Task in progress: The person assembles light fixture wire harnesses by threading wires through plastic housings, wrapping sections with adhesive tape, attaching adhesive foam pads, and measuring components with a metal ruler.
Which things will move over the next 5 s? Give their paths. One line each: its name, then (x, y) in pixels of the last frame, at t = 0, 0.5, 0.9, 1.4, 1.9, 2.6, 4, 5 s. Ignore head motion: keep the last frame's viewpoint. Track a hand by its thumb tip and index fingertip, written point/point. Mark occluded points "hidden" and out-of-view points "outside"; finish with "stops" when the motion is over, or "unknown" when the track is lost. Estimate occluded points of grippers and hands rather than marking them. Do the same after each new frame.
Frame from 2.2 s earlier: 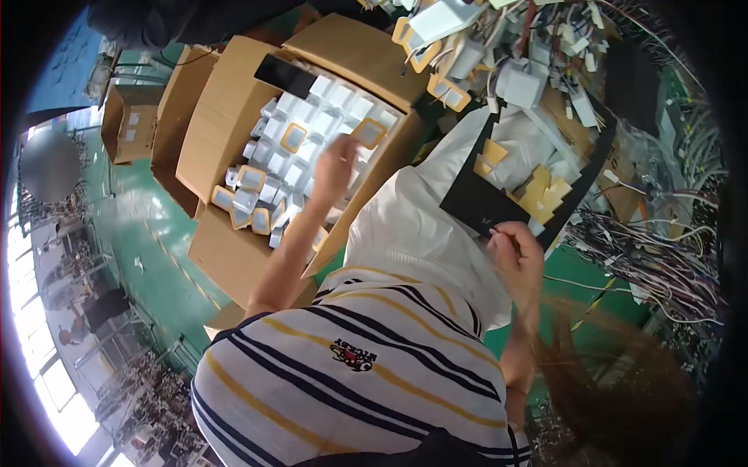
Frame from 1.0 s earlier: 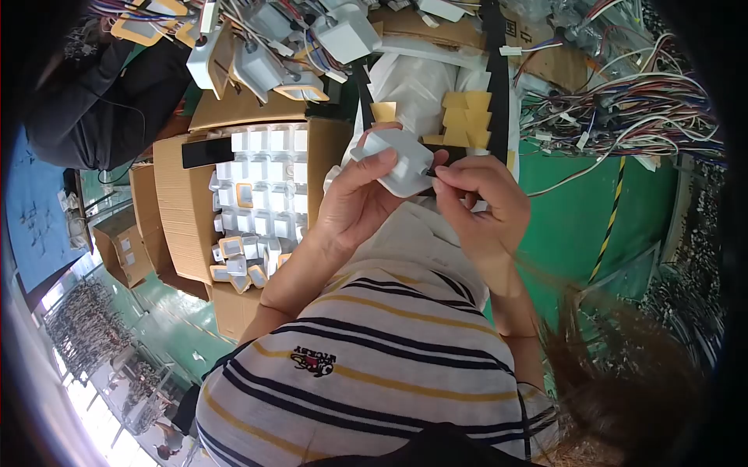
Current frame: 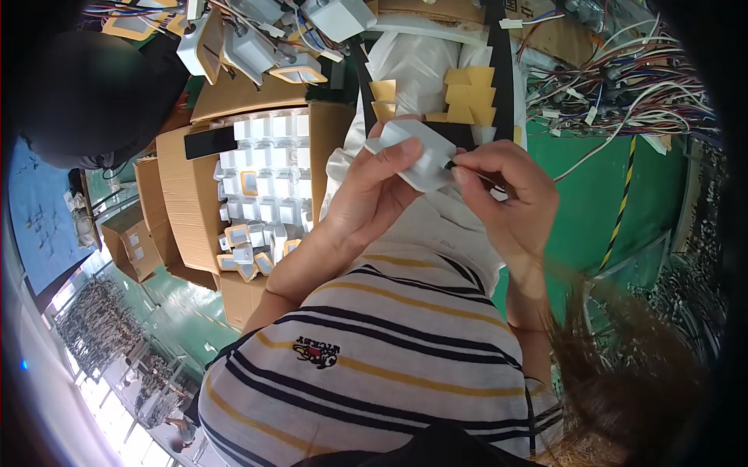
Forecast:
white plastic housing with yellow rim: (417, 154) (417, 152) (422, 157) (483, 130) (564, 143) (556, 127) (558, 128) (558, 135)
red and white wire harness: (569, 170) (563, 171) (549, 154) (529, 111) (572, 119) (570, 106) (574, 92) (575, 97)
left hand: (408, 138)/(415, 119) (410, 137)/(410, 135) (417, 118)/(416, 139) (441, 123)/(450, 128) (443, 147)/(451, 126) (437, 156)/(440, 132) (361, 90)/(492, 142) (341, 104)/(477, 142)
right hand: (458, 170)/(462, 158) (468, 157)/(456, 127) (450, 156)/(444, 139) (428, 171)/(431, 160) (474, 148)/(475, 142) (478, 154)/(479, 150) (466, 169)/(471, 166) (469, 173)/(491, 178)

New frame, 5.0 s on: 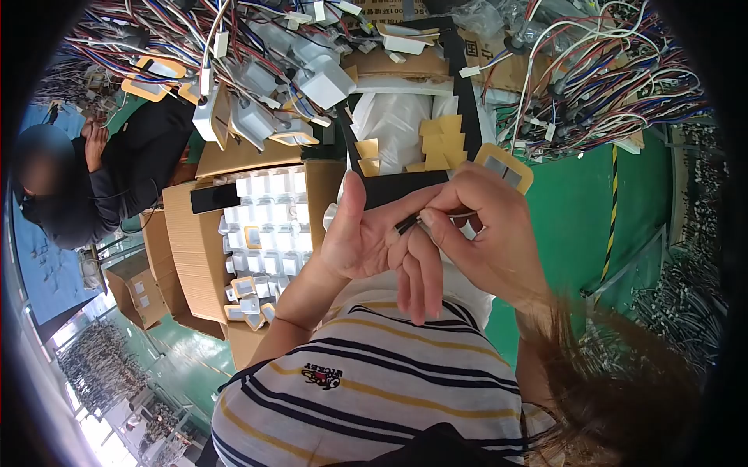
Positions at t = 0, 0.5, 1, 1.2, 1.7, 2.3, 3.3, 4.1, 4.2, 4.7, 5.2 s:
white plastic housing with yellow rim: (504, 170) (513, 171) (540, 207) (545, 189) (553, 153) (491, 119) (487, 127) (475, 137) (486, 149) (485, 170) (489, 179)
red and white wire harness: (514, 134) (528, 133) (553, 112) (549, 114) (551, 113) (511, 77) (513, 103) (506, 106) (511, 114) (521, 123) (517, 130)
black adhesive foam pad: hidden hidden hidden hidden hidden hidden (472, 184) (466, 193) (471, 190) (486, 264) (473, 221)
left hand: (330, 170)/(443, 188) (416, 215)/(451, 180) (352, 235)/(447, 226) (339, 242)/(451, 244) (426, 242)/(460, 178) (423, 146)/(425, 138) (447, 162)/(453, 166) (444, 173)/(447, 173) (448, 179)/(451, 180) (458, 197)/(457, 195) (453, 229)/(448, 224)
right hand: (433, 215)/(451, 217) (448, 213)/(454, 208) (483, 206)/(489, 196) (484, 211)/(489, 203) (488, 174)/(493, 173) (443, 182)/(445, 178) (474, 202)/(470, 192) (468, 201)/(474, 182) (468, 196)/(474, 178) (503, 241)/(511, 224) (484, 218)/(497, 197)

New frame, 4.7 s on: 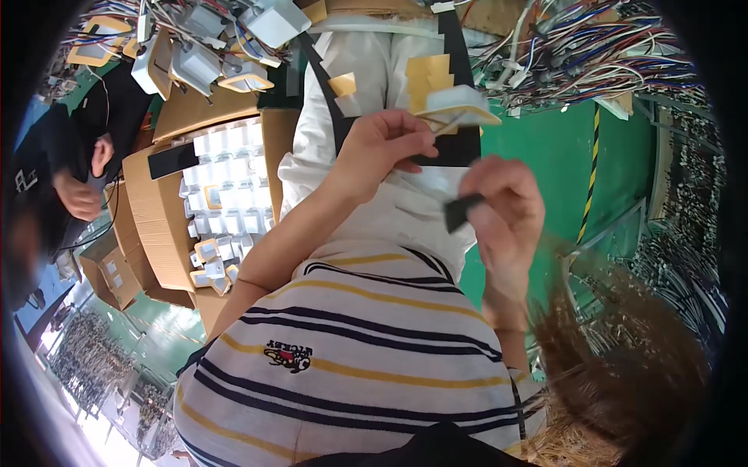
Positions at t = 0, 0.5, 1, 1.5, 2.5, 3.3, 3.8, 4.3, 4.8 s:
white plastic housing with yellow rim: (459, 107) (464, 107) (461, 109) (456, 175) (447, 109) (369, 137) (354, 192) (365, 262) (365, 275)
red and white wire harness: (503, 58) (500, 52) (493, 57) (517, 56) (505, 52) (429, 35) (428, 67) (513, 162) (540, 213)
black adhesive foam pad: (460, 211) (445, 157) (440, 147) (404, 150) (384, 172) (376, 191) (339, 188) hidden hidden
left hand: (426, 136)/(426, 134) (420, 166)/(414, 160) (421, 166)/(417, 163) (366, 161)/(358, 135) (348, 168)/(354, 146) (385, 139)/(390, 106) (369, 217)/(385, 183) (376, 267)/(386, 245) (372, 281)/(392, 259)
right hand: (481, 184)/(491, 165) (458, 153)/(474, 128) (439, 156)/(465, 117) (410, 175)/(429, 120) (408, 181)/(397, 163) (384, 236)/(380, 177) (386, 164)/(381, 131) (387, 243)/(382, 228) (405, 260)/(403, 250)

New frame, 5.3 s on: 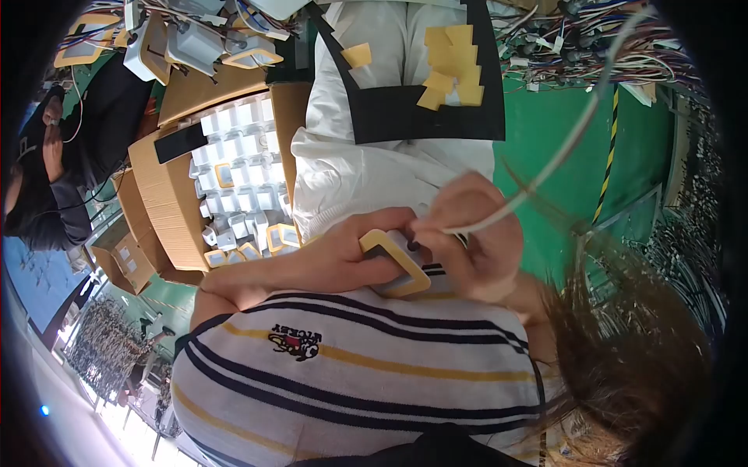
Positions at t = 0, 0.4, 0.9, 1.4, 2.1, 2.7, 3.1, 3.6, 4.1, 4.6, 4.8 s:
white plastic housing with yellow rim: (395, 262) (396, 257) (401, 229) (379, 112) (370, 95) (391, 125) (369, 100) (375, 96) (241, 133) (109, 171) (49, 189)
red and white wire harness: (552, 167) (549, 145) (557, 168) outside (348, 13) outside outside outside outside hidden hidden
left hand: (401, 264)/(421, 245) (395, 263)/(414, 242) (391, 254)/(403, 209) (343, 101)/(348, 65) (338, 74)/(347, 54) (352, 111)/(357, 78) (335, 79)/(345, 55) (348, 72)/(362, 53) (228, 125)/(218, 102) (97, 184)/(92, 173) (50, 177)/(41, 189)
right hand: (424, 237)/(423, 229) (431, 227)/(429, 222) (404, 238)/(398, 216) (377, 167)/(382, 157) (371, 166)/(359, 146) (371, 176)/(357, 159) (369, 174)/(356, 150) (377, 167)/(363, 137) (468, 102)/(471, 84) unknown

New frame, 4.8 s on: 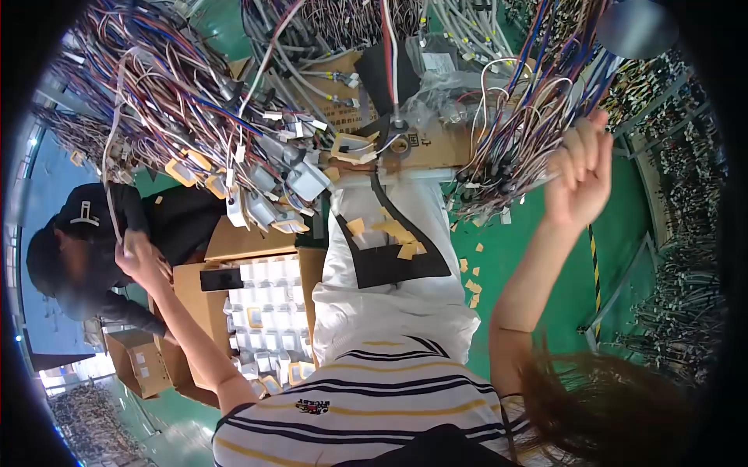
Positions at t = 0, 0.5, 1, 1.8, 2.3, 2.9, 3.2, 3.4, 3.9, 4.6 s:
white plastic housing with yellow rim: (123, 250) (413, 235) stops
red and white wire harness: (122, 82) (464, 195) stops
white plastic housing with yellow rim: hidden hidden (283, 337) (290, 343) (305, 278) (317, 277) (318, 278) (322, 274) (326, 273) (339, 276)
red and white wire harness: (540, 181) (484, 238) (432, 252) (412, 252) (424, 227) (422, 222) (422, 223) (425, 222) (436, 226) (446, 236)
left hand: (136, 241)/(122, 243) (397, 305)/(403, 302) (338, 303)/(342, 297) (301, 348)/(283, 336) (326, 291)/(309, 271) (341, 292)/(328, 267) (343, 294)/(331, 268) (342, 295)/(334, 270) (350, 291)/(344, 270) (354, 285)/(351, 272)
right hand: (605, 137)/(597, 121) (584, 173)/(561, 158) (359, 297)/(357, 288) (351, 295)/(344, 292) (348, 276)/(335, 271) (354, 270)/(341, 261) (358, 270)/(347, 267) (360, 274)/(355, 270) (366, 272)/(358, 271) (351, 289)/(341, 255)

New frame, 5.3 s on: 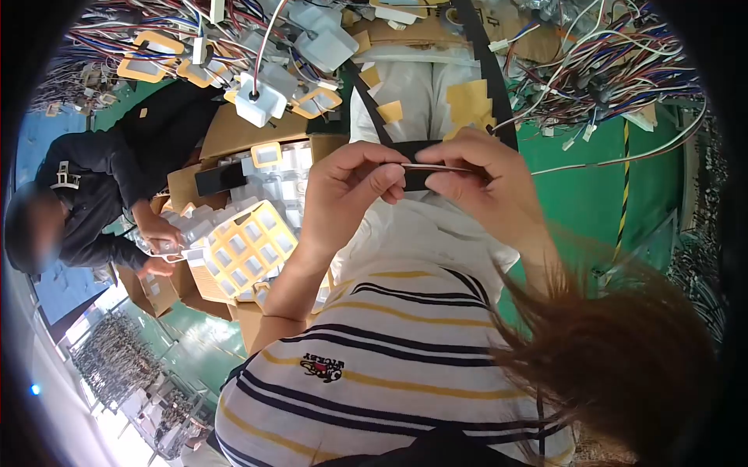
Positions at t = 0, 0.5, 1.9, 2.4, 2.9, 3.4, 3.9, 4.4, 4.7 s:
white plastic housing with yellow rim: (479, 175) hidden hidden (507, 185) (564, 159) (570, 155) (559, 124) (550, 125) (559, 122)
red and white wire harness: (596, 165) (581, 160) (573, 158) (594, 166) (635, 169) (634, 168) (620, 145) (600, 121) (587, 121)
left hand: (394, 170)/(400, 158) (401, 161)/(409, 153) (342, 144)/(450, 163) (407, 172)/(441, 162) (422, 186)/(460, 164) (462, 138)/(462, 133) (475, 118)/(478, 129) (475, 127)/(479, 132) (490, 138)/(494, 143)
right hand: (436, 178)/(431, 165) (441, 165)/(439, 160) (439, 192)/(442, 187) (461, 182)/(464, 176) (486, 172)/(485, 167) (493, 131)/(500, 132) (499, 162)/(497, 151) (491, 168)/(494, 161) (491, 186)/(492, 178)

